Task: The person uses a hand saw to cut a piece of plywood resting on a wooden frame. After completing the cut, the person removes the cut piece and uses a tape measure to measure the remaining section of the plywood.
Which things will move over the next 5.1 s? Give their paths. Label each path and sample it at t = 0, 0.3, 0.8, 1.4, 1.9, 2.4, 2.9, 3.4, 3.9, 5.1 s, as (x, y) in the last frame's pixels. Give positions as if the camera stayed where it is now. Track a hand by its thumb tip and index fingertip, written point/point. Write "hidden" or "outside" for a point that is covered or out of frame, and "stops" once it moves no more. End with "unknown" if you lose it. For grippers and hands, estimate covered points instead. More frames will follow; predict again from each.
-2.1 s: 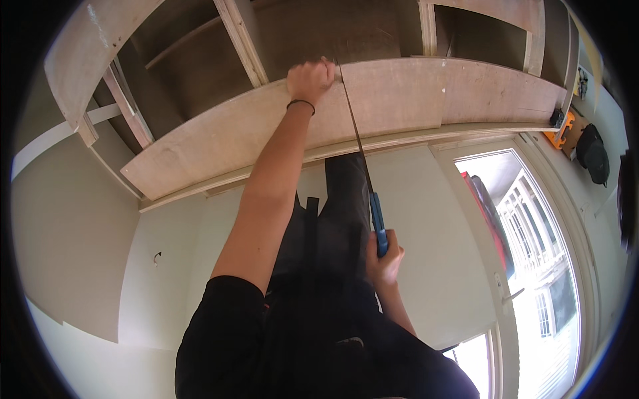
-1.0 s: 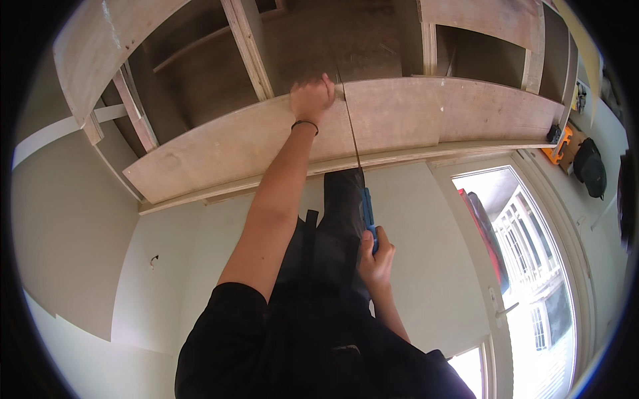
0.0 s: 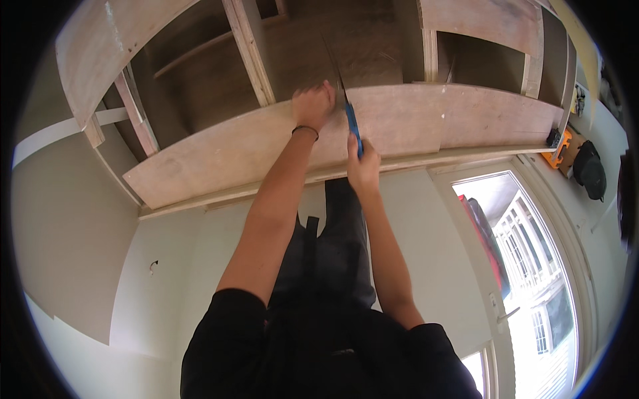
hand saw with blue handle: (347, 103) (366, 188) (364, 196) (365, 191) (358, 153) (346, 95) (345, 105) (351, 165) (308, 155) (315, 173)
long plywood board: (291, 144) (292, 142) (291, 143) (291, 143) (291, 143) (291, 143) (290, 143) (287, 145) (252, 131) (245, 139)
left hand: (327, 83)/(323, 97) (326, 85)/(322, 100) (327, 85)/(322, 100) (328, 85)/(322, 98) (328, 85)/(322, 100) (325, 84)/(320, 98) (324, 83)/(320, 98) (319, 84)/(314, 99) (273, 68)/(267, 86) (264, 77)/(261, 81)
right hand: (350, 143)/(355, 154) (366, 242)/(371, 248) (364, 252)/(367, 254) (366, 240)/(368, 243) (360, 192)/(362, 202) (348, 134)/(353, 150) (349, 147)/(353, 160) (351, 214)/(356, 226) (314, 205)/(322, 218) (322, 223)/(326, 236)

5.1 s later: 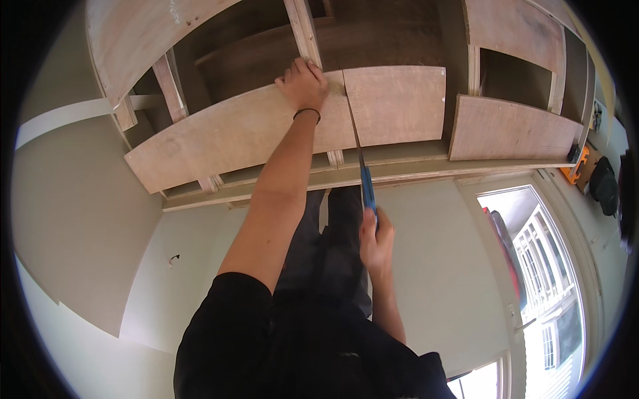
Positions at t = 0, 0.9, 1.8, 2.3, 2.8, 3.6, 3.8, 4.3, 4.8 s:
hand saw with blue handle: (360, 157) (365, 167) (362, 126) (378, 145) (343, 67) (373, 144) (388, 149) (384, 148) (383, 164)
long plywood board: (285, 122) (288, 124) (283, 102) (289, 109) (291, 112) (290, 117) (292, 111) stops
left hand: (310, 62)/(306, 66) (310, 69)/(306, 71) (302, 44)/(294, 43) (309, 52)/(294, 42) (312, 58)/(296, 46) stops
right hand: (365, 208)/(366, 224) (366, 209)/(369, 223) (380, 177)/(388, 204) (394, 202)/(396, 225) (350, 100)/(358, 122) (378, 160)/(382, 171) (406, 206)/(401, 221) (399, 199)/(403, 219) (397, 207)/(397, 221)

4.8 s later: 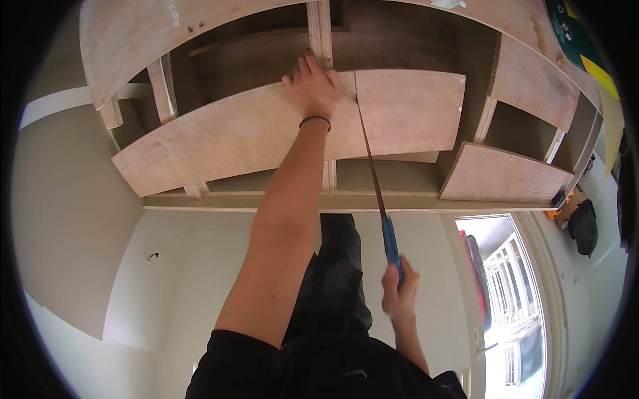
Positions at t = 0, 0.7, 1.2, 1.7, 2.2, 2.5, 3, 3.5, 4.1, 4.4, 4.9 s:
hand saw with blue handle: (381, 203) (363, 115) (377, 182) (383, 214) (373, 190) (359, 99) (373, 176) (382, 212) (381, 211) (359, 106) (355, 94)
right hand: (390, 251)/(385, 260) (370, 154)/(369, 172) (380, 230)/(379, 238) (382, 261)/(382, 266) (375, 239)/(375, 238) (366, 139)/(366, 152) (378, 218)/(377, 228) (379, 260)/(379, 261) (380, 257)/(379, 264) (365, 148)/(364, 165) (358, 127)/(357, 146)

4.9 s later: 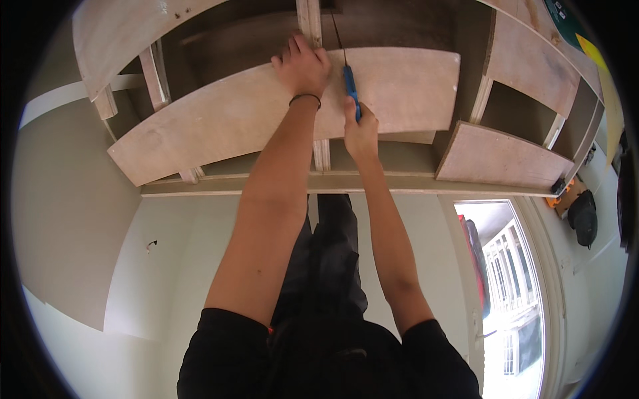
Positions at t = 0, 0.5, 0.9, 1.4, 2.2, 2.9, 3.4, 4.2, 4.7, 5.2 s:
hand saw with blue handle: (347, 72) (353, 94) (374, 194) (366, 168) (356, 118) (360, 151) (354, 101) (370, 201) (358, 137) (348, 83)
right hand: (351, 105)/(351, 124) (359, 140)/(359, 153) (371, 243)/(371, 245) (368, 212)/(365, 215) (355, 161)/(357, 167) (364, 195)/(365, 195) (356, 146)/(357, 157) (368, 245)/(370, 249) (361, 184)/(363, 189) (349, 119)/(350, 134)

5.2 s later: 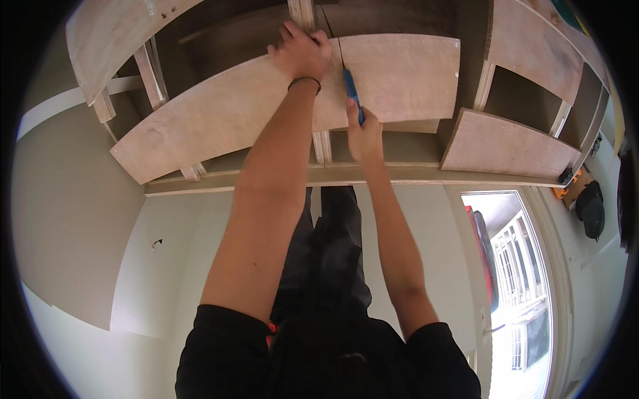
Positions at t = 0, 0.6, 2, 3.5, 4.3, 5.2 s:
hand saw with blue handle: (346, 74) (344, 67) (345, 76) (396, 71) (404, 160) (396, 98)
long plywood board: (280, 97) (279, 97) (278, 92) (302, 86) (305, 88) (308, 89)
left hand: (310, 35)/(297, 33) (309, 36)/(295, 32) (254, 39)/(249, 58) (305, 32)/(287, 20) stops
right hand: (349, 110)/(351, 125) (345, 105)/(348, 113) (346, 110)/(348, 122) (396, 98)/(391, 119) (402, 207)/(399, 221) (395, 139)/(391, 152)

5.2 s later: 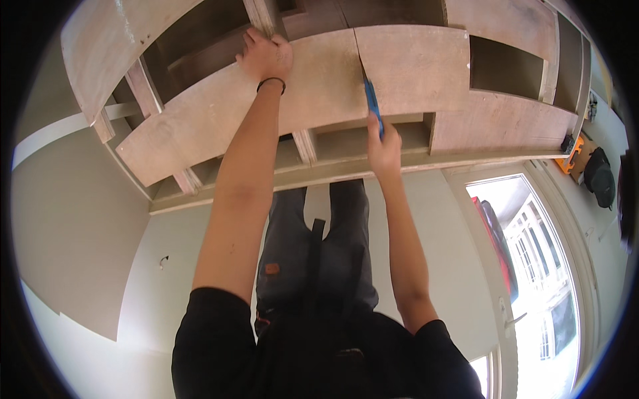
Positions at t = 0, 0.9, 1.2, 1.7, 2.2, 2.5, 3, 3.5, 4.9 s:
hand saw with blue handle: (367, 85) (376, 119) (381, 165) (375, 126) (368, 101) (375, 175) (370, 179) (333, 171) (332, 178)
long plywood board: (286, 92) (286, 89) (284, 89) (284, 90) (282, 92) (284, 90) (269, 109) (246, 118) (259, 124)
left hand: (271, 37)/(258, 34) (272, 30)/(256, 32) (272, 30)/(255, 32) (272, 31)/(256, 33) (270, 31)/(251, 30) (270, 33)/(253, 34) (236, 65)/(237, 86) (216, 78)/(218, 96) (272, 71)/(273, 79)
right hand: (373, 124)/(373, 139) (378, 163)/(377, 178) (381, 207)/(382, 214) (376, 173)/(377, 180) (369, 140)/(369, 151) (376, 231)/(381, 243) (378, 235)/(374, 248) (340, 224)/(340, 238) (336, 224)/(338, 238)

